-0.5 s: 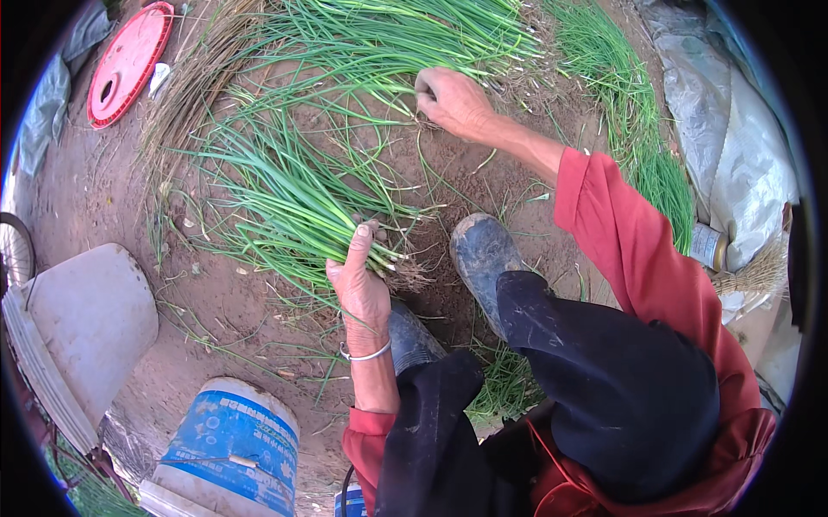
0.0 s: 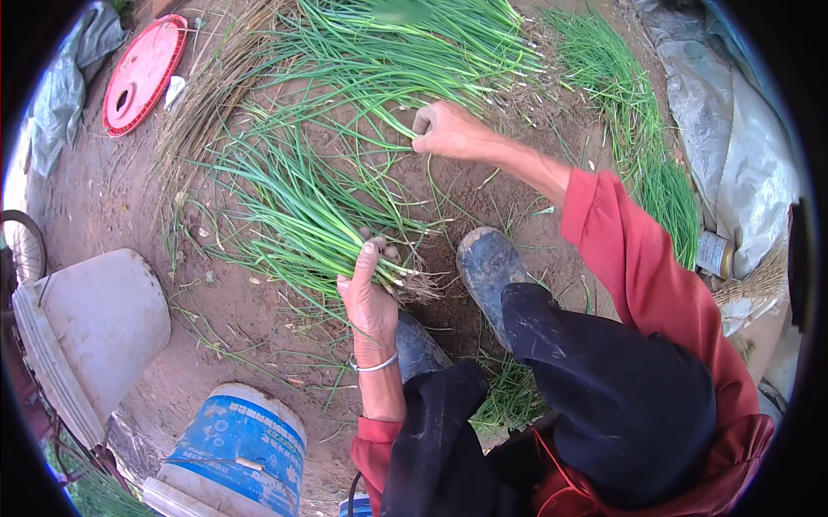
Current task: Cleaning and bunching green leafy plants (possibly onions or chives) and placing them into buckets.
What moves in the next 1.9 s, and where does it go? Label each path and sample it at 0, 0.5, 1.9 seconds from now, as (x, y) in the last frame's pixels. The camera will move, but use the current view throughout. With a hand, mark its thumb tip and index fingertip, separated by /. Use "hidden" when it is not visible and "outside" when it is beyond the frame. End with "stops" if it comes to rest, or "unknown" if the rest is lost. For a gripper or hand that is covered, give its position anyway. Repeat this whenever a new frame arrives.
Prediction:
bunch of green onions: (317, 226) (215, 376) (182, 516)
green onion stalk: (379, 111) (437, 167) hidden
left hand: (370, 245)/(365, 232) (273, 365)/(255, 334) (192, 494)/(195, 495)
right hand: (419, 143)/(424, 135) (509, 198)/(504, 202) (412, 489)/(376, 412)

